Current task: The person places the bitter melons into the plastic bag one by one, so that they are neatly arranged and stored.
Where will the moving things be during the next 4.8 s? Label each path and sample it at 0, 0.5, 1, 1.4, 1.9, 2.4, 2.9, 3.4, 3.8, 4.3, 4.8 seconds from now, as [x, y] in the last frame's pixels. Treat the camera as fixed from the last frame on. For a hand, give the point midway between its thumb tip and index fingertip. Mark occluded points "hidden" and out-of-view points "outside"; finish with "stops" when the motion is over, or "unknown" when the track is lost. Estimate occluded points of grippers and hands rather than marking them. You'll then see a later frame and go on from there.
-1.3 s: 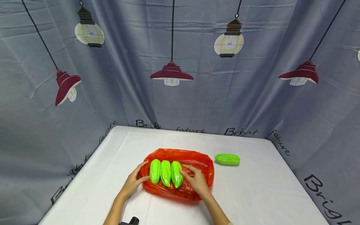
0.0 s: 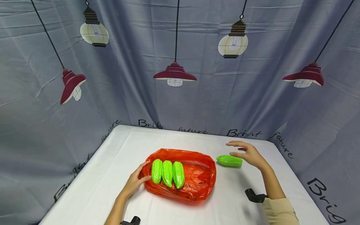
green bitter melon: [229, 161] [229, 161] [229, 161] [229, 161] [229, 161] [231, 163] [229, 162] [230, 157] [228, 152] [222, 151] [212, 154]
right hand: [233, 150] [237, 156] [234, 161] [234, 163] [233, 163] [232, 162] [231, 161] [233, 157] [231, 153] [226, 154] [215, 158]

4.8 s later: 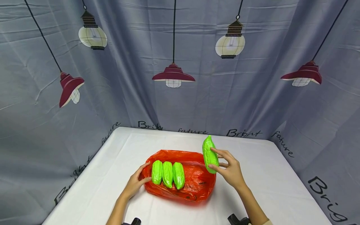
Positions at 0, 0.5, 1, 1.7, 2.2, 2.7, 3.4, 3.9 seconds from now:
green bitter melon: [210, 154] [203, 159] [196, 164] [192, 170] [191, 173] [191, 175] stops
right hand: [214, 158] [206, 163] [198, 166] [193, 171] [192, 173] stops

